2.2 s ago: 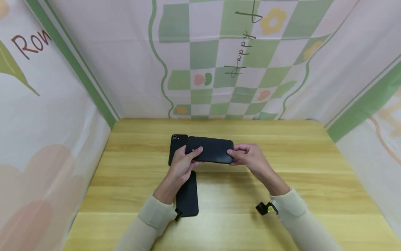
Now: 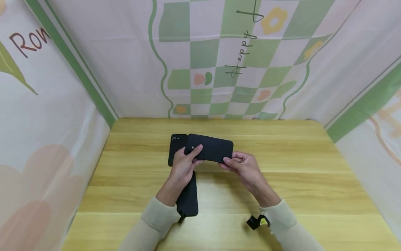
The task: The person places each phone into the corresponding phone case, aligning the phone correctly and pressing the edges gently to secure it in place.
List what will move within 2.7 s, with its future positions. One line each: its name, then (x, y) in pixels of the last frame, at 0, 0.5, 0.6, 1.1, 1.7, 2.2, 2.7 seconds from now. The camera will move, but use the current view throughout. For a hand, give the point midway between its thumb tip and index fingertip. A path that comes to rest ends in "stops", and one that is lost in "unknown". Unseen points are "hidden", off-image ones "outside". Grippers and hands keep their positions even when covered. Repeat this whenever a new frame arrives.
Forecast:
black phone in a black case: (209, 149) (209, 146) (209, 147) (216, 161) (219, 165) (220, 168) (220, 171)
left hand: (209, 145) (214, 148) (214, 148) (222, 160) (224, 162) (227, 165) (224, 168)
right hand: (233, 159) (227, 161) (227, 160) (231, 158) (233, 166) (235, 170) (234, 172)

